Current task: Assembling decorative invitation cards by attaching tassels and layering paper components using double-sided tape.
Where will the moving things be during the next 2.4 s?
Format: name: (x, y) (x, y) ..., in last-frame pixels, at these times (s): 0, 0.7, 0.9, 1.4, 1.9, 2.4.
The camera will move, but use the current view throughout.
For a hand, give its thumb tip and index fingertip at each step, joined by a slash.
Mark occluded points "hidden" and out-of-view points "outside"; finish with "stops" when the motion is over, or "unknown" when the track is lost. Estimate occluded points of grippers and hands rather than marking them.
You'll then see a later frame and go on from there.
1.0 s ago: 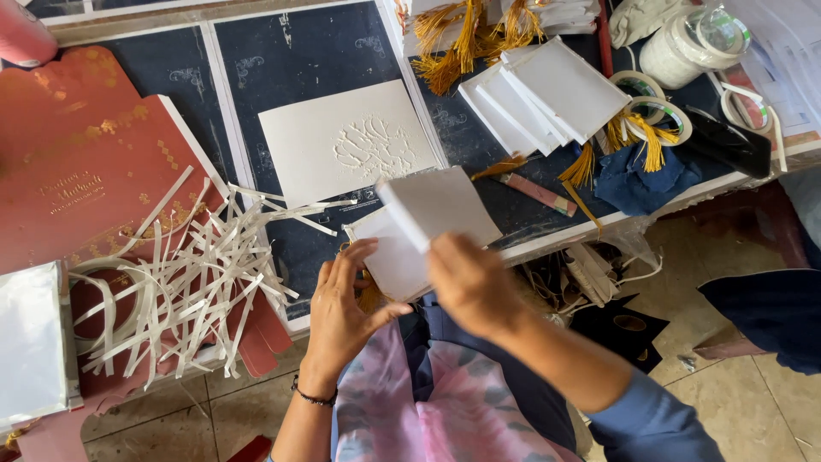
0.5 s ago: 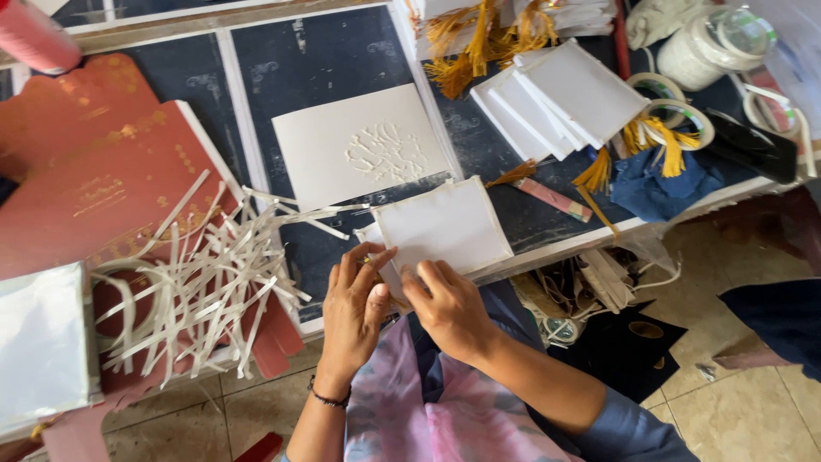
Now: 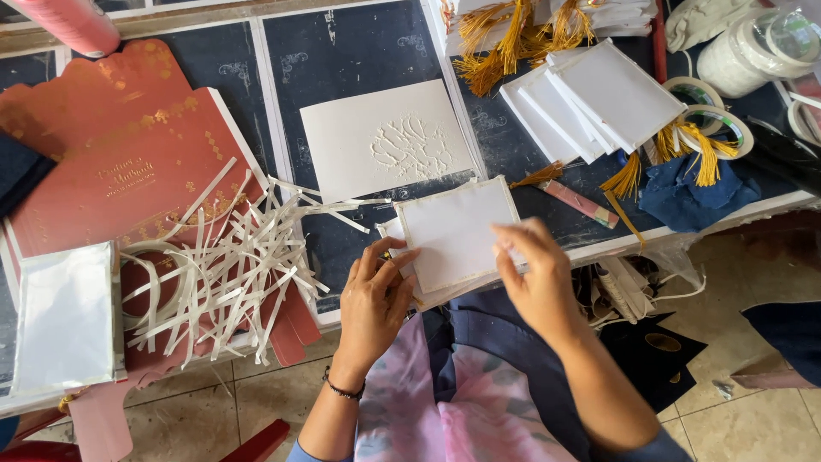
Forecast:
right hand: (499, 248)/(489, 230) (660, 251)/(643, 250) (670, 356)/(672, 364) (602, 216)/(596, 217) (455, 157)/(440, 136) (441, 152)/(422, 140)

